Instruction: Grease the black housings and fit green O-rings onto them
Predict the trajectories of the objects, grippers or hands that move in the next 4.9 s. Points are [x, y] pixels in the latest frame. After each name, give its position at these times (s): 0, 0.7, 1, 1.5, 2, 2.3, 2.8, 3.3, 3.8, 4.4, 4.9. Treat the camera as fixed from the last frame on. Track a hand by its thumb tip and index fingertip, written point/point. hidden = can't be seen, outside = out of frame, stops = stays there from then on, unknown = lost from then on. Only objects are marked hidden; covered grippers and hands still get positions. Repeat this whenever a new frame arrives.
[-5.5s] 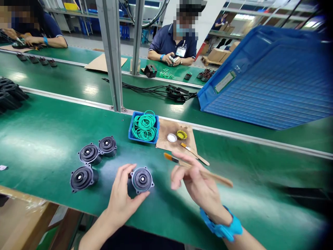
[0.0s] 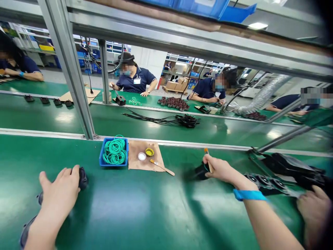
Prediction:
wooden-handled brush with orange bristles: [209, 160] [161, 146] [161, 146] [159, 153] [164, 155] [166, 157] [167, 150] [168, 149] [148, 144] [124, 143] [119, 148]
black round housing: [80, 178] [117, 193] [117, 193] [117, 193] [117, 193] [116, 193] [117, 193] [116, 194] [118, 198] stops
green rubber O-ring: [174, 190] [211, 169] stops
left hand: [71, 179]/[79, 169] [118, 202]/[117, 182] [118, 201]/[117, 182] [118, 202]/[117, 182] [118, 202]/[117, 182] [119, 202]/[117, 182] [118, 202]/[117, 182] [119, 203]/[117, 182] [120, 210]/[118, 183] [119, 211]/[114, 183] [120, 212]/[115, 186]
right hand: [201, 167]/[206, 161] [160, 140]/[156, 148] [158, 142]/[157, 149] [154, 153]/[152, 155] [161, 155]/[158, 156] [162, 157]/[160, 157] [164, 146]/[161, 150] [166, 144]/[165, 148] [143, 144]/[140, 145] [119, 144]/[118, 147] [112, 152]/[114, 153]

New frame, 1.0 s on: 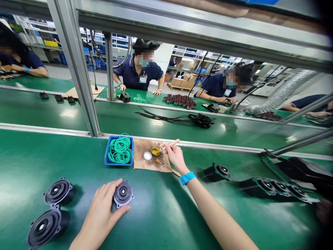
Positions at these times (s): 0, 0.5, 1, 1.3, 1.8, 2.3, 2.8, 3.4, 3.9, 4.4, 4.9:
wooden-handled brush with orange bristles: [168, 146] [166, 153] [171, 155] [173, 158] [173, 150] [175, 149] [155, 144] [129, 142] [124, 146] [129, 146] [138, 171]
black round housing: [123, 194] [123, 194] [123, 193] [122, 193] [123, 193] [122, 194] [124, 199] [124, 199] [124, 200] [124, 199] [126, 205]
left hand: [124, 201]/[123, 182] [123, 202]/[122, 182] [124, 202]/[122, 182] [124, 202]/[122, 182] [123, 202]/[122, 182] [124, 203]/[123, 181] [125, 210]/[124, 183] [125, 211]/[119, 183] [125, 213]/[121, 186] [125, 212]/[121, 187] [129, 220]/[121, 189]
right hand: [165, 141]/[163, 148] [160, 153]/[159, 155] [167, 156]/[164, 156] [169, 157]/[167, 157] [170, 145]/[168, 150] [173, 144]/[171, 148] [150, 144]/[147, 144] [124, 142]/[123, 146] [117, 151]/[119, 152] [122, 149]/[123, 151] [124, 179]/[134, 177]

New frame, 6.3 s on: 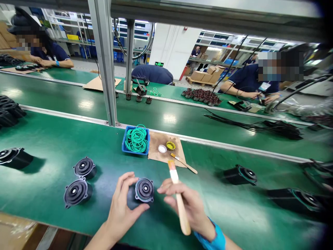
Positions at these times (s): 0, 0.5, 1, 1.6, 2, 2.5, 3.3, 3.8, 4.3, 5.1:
wooden-handled brush with orange bristles: [178, 197] [175, 189] [174, 181] [172, 182] [175, 185] [167, 209] [176, 183] [218, 157] [223, 151] [149, 134]
black round housing: [144, 190] [143, 192] [143, 193] [147, 201] [146, 198] [144, 199] [144, 195] [203, 166] [229, 176] [236, 176]
black round housing: [78, 192] [78, 192] [78, 192] [78, 192] [78, 192] [78, 192] [78, 192] [78, 192] [105, 194] [135, 189]
green rubber O-ring: [145, 191] [145, 191] [145, 192] [150, 202] [150, 199] [149, 198] [148, 195] [211, 166] [224, 170] [242, 175]
left hand: [143, 200]/[138, 182] [147, 204]/[140, 182] [146, 206]/[140, 182] [152, 210]/[146, 189] [147, 201]/[144, 190] [147, 201]/[144, 187] [146, 200]/[140, 189] unknown
right hand: [167, 197]/[166, 196] [173, 180]/[169, 194] [169, 175]/[164, 188] [169, 180]/[166, 196] [169, 181]/[167, 201] [156, 207]/[153, 214] [162, 193]/[165, 188] [210, 176]/[212, 166] [214, 162]/[216, 159] [142, 140]/[145, 142]

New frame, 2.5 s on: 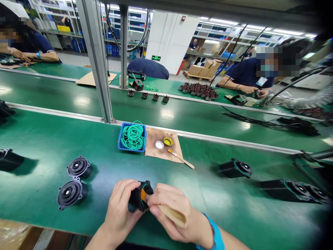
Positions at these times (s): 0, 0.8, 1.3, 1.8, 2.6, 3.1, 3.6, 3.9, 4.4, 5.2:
wooden-handled brush with orange bristles: [163, 208] [172, 180] [214, 152] [220, 145] [145, 131] [151, 174] [153, 188] [154, 203] [176, 178] [157, 177]
black round housing: [141, 197] [140, 193] [197, 161] [223, 170] [235, 170] stops
black round housing: [72, 194] [72, 194] [72, 194] [101, 193] [132, 187] [130, 188] [131, 187] stops
green rubber O-ring: [145, 197] [144, 192] [204, 161] [218, 164] [240, 169] stops
right hand: [152, 207]/[149, 214] [158, 191]/[162, 186] [206, 171]/[208, 161] [210, 157]/[213, 154] [138, 137]/[141, 139] [134, 188]/[146, 182] [136, 199]/[146, 197] [146, 209]/[144, 209] [167, 177]/[153, 174] [146, 172]/[154, 182]

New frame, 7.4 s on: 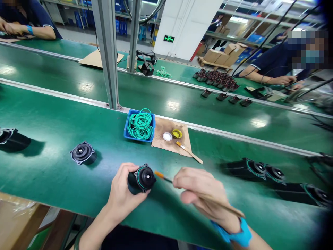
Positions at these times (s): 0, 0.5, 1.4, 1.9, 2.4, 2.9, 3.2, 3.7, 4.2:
wooden-handled brush with orange bristles: [199, 194] [193, 166] [151, 112] [158, 108] [156, 155] [161, 172] [162, 188] [193, 161] [170, 166]
black round housing: [141, 179] [164, 172] [234, 162] stops
black round housing: [84, 153] [84, 153] [133, 173] [135, 171] [137, 173] stops
green rubber O-ring: [145, 178] [182, 177] [240, 161] stops
right hand: [179, 194]/[169, 188] [176, 191]/[188, 171] [146, 119]/[147, 118] [150, 116]/[154, 118] [141, 165]/[149, 166] [144, 180]/[154, 182] [153, 190]/[145, 194] [186, 160]/[166, 152] [165, 158]/[161, 172]

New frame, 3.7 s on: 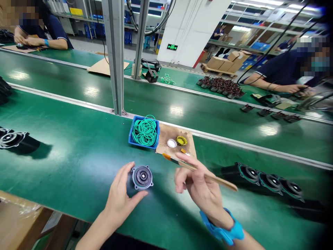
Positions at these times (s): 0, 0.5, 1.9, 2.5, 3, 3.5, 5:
wooden-handled brush with orange bristles: [199, 172] [176, 176] [183, 183] [176, 220] [216, 188] [188, 188] outside
black round housing: [242, 174] [242, 174] [242, 174] [242, 174] [242, 174] [242, 174] [274, 168]
black round housing: [142, 178] [141, 180] [153, 190] [149, 186] [142, 186] [165, 191] [278, 161]
green rubber O-ring: [142, 178] [142, 180] [157, 192] [153, 184] [144, 185] [174, 194] hidden
left hand: [142, 186]/[135, 167] [145, 188]/[136, 172] [150, 192]/[149, 184] [149, 190]/[145, 178] [149, 195]/[139, 173] [155, 203]/[152, 174] [279, 167]/[285, 145]
right hand: [192, 170]/[171, 161] [171, 166]/[166, 181] [168, 178]/[166, 188] [165, 215]/[161, 219] [203, 187]/[183, 184] [169, 207]/[184, 186] [326, 177]/outside

